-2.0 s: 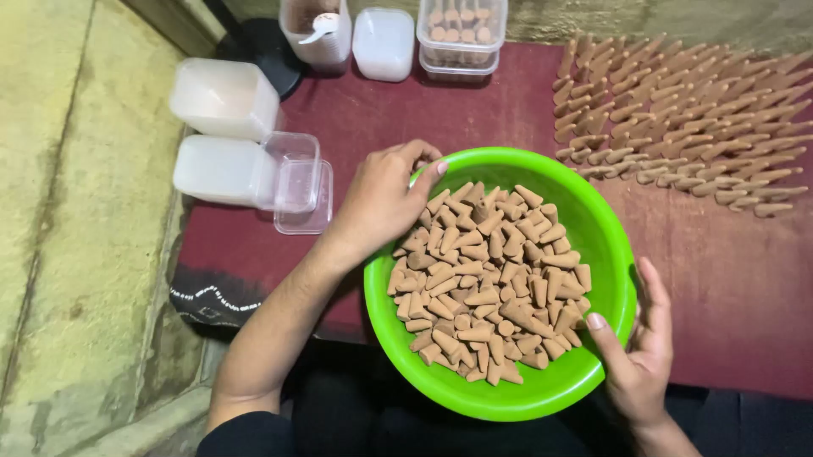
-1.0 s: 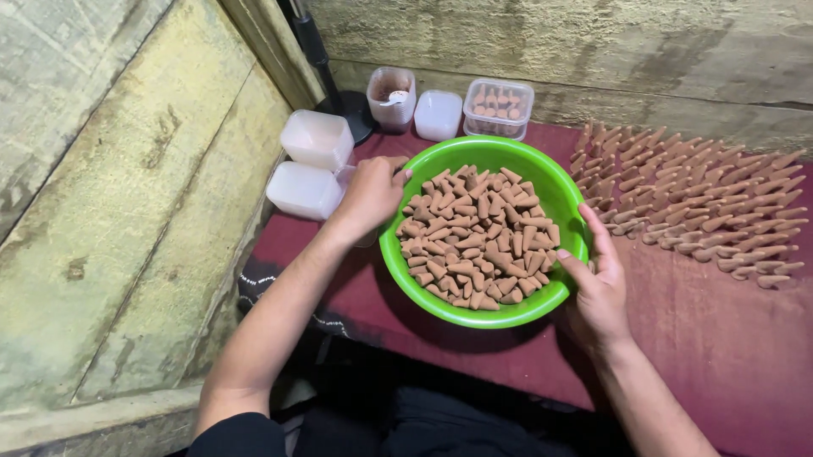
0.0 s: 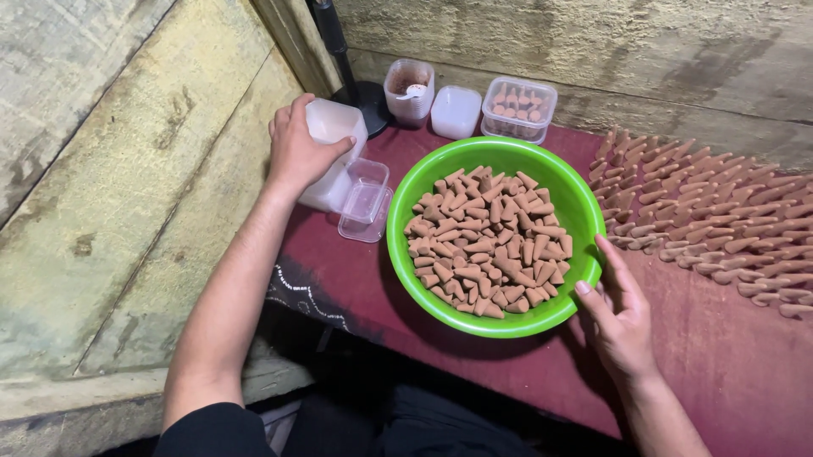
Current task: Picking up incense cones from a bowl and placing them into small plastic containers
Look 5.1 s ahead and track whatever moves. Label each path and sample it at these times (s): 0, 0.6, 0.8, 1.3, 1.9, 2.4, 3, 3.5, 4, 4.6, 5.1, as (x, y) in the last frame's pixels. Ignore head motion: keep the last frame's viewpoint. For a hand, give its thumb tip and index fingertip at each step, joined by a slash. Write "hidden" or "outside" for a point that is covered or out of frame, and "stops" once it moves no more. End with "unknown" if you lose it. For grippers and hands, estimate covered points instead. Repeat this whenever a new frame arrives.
small clear plastic container: (333, 128) (357, 108) (478, 175) (613, 263) (588, 166) (551, 140) (590, 132) (586, 149) (608, 157) (592, 146) (608, 120)
left hand: (350, 142)/(312, 96) (385, 134)/(340, 73) (485, 230)/(464, 153) (605, 355)/(611, 229) (575, 189)/(629, 100) (548, 63)/(588, 93) (590, 110)/(614, 102) (589, 109)/(627, 108) (599, 204)/(634, 81) (590, 122)/(623, 94) (610, 169)/(626, 63)
right hand: (581, 286)/(601, 239) (608, 306)/(633, 258) (606, 323)/(632, 294) (614, 305)/(600, 294) (521, 258)/(521, 199) (552, 203)/(529, 168) (582, 179)/(558, 163) (607, 169)/(576, 161) (571, 216)/(566, 170) (615, 167)/(584, 150) (580, 170)/(573, 155)

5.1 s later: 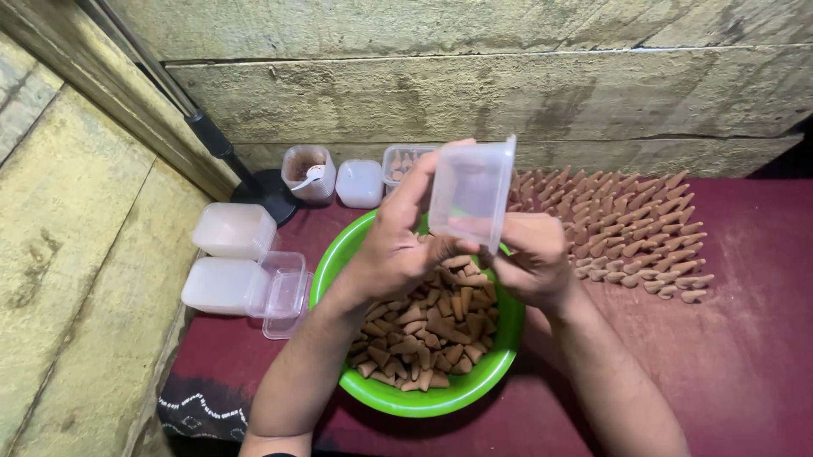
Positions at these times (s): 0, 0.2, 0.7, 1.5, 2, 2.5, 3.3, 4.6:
small clear plastic container: (473, 194) (449, 167) (462, 191) (465, 200) (467, 204) (467, 205) (471, 215) (471, 226)
left hand: (482, 245)/(469, 147) (448, 213)/(453, 152) (422, 170)/(461, 219) (425, 184)/(455, 219) (430, 177)/(442, 235) (433, 177)/(453, 226) (441, 179)/(457, 244) (450, 194)/(454, 243)
right hand: (466, 240)/(455, 228) (459, 248)/(451, 231) (481, 231)/(484, 165) (478, 259)/(470, 181) (479, 274)/(443, 205) (478, 273)/(438, 216) (492, 255)/(467, 184) (476, 280)/(434, 236)

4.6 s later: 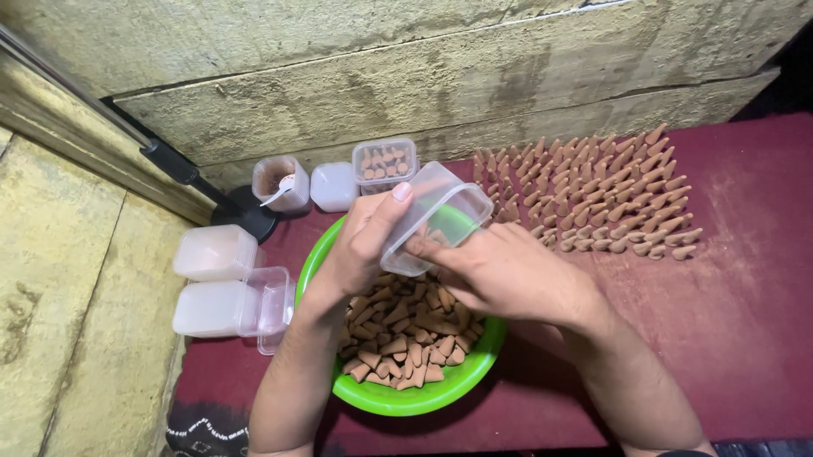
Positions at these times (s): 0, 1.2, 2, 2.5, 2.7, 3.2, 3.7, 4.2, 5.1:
small clear plastic container: (434, 218) (410, 204) (431, 203) (419, 202) (425, 204) (419, 208) (416, 194) (426, 211) (433, 218)
left hand: (406, 190)/(420, 238) (358, 196)/(402, 220) (383, 197)/(422, 217) (369, 198)/(424, 168) (369, 202)/(417, 150) (385, 200)/(420, 151) (386, 186)/(410, 151) (424, 295)/(410, 130) (427, 237)/(445, 153)
right hand: (448, 273)/(400, 234) (432, 264)/(417, 259) (416, 293)/(382, 243) (430, 271)/(395, 229) (438, 274)/(417, 234) (439, 262)/(434, 255) (444, 250)/(427, 225) (464, 233)/(437, 214) (484, 210)/(453, 203)

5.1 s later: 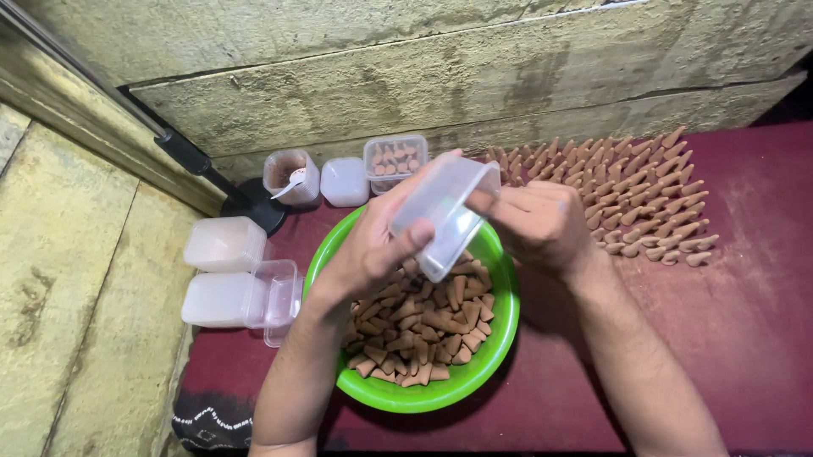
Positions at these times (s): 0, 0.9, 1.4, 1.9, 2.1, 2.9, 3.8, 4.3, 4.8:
small clear plastic container: (445, 213) (440, 214) (453, 209) (445, 204) (449, 198) (440, 203) (427, 193) (451, 219) (444, 222)
left hand: (440, 232)/(459, 148) (441, 225)/(458, 153) (433, 244)/(459, 153) (431, 257)/(425, 154) (440, 240)/(423, 135) (420, 197)/(440, 153) (388, 178)/(416, 204) (430, 191)/(462, 232) (453, 283)/(444, 193)
right hand: (495, 208)/(464, 200) (461, 224)/(445, 229) (497, 204)/(470, 199) (457, 235)/(449, 240) (469, 217)/(473, 233) (462, 231)/(466, 207) (428, 252)/(411, 219) (487, 210)/(467, 211) (462, 246)/(445, 241)

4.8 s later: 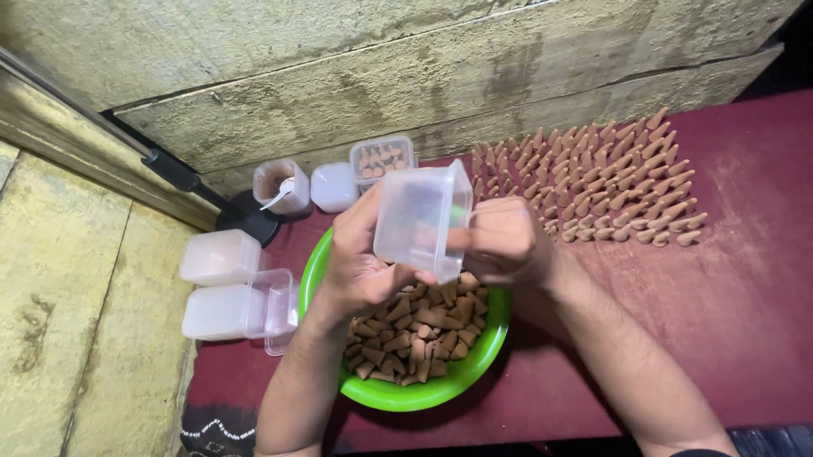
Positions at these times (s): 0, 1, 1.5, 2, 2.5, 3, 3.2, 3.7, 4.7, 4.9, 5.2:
small clear plastic container: (424, 221) (431, 217) (426, 216) (428, 214) (488, 281) (486, 285) (481, 275) (465, 248) (445, 213) stops
left hand: (435, 280)/(421, 192) (378, 205)/(429, 224) (366, 205)/(429, 233) (370, 204)/(411, 244) (396, 279)/(468, 215) (392, 277)/(467, 215) (391, 274)/(465, 213) (385, 244)/(453, 200) (396, 209)/(437, 214) (392, 207)/(422, 238) (388, 196)/(446, 238)
right hand: (445, 243)/(428, 239) (463, 259)/(435, 184) (453, 284)/(406, 230) (432, 294)/(421, 207) (558, 392)/(495, 288) (559, 388)/(484, 297) (501, 413)/(487, 294) (471, 407)/(466, 247) (441, 310)/(447, 239) (445, 292)/(450, 188) (441, 318)/(418, 221)

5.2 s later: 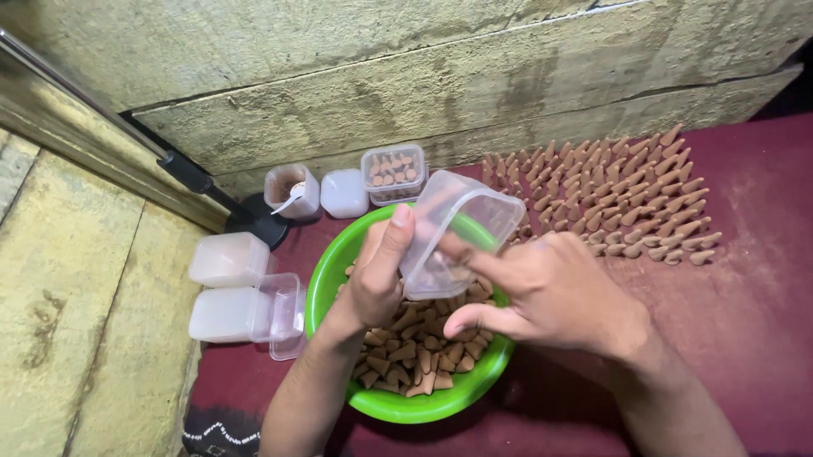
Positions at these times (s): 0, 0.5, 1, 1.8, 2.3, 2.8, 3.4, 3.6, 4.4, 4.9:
small clear plastic container: (457, 234) (460, 233) (452, 226) (432, 216) (427, 223) (425, 206) (433, 201) (429, 228) (383, 324) (432, 361)
left hand: (403, 210)/(459, 253) (411, 211)/(441, 268) (401, 215)/(445, 244) (371, 233)/(430, 192) (363, 235)/(416, 189) (354, 225)/(412, 162) (395, 183)/(443, 217) (382, 206)/(432, 249) (348, 370)/(356, 282) (392, 392)/(400, 312)
right hand: (451, 333)/(430, 234) (450, 320)/(446, 212) (449, 308)/(434, 238) (449, 301)/(462, 274) (442, 321)/(423, 270) (445, 281)/(455, 277) (489, 218)/(457, 213) (502, 206)/(445, 187) (412, 393)/(395, 361) (479, 428)/(429, 346)

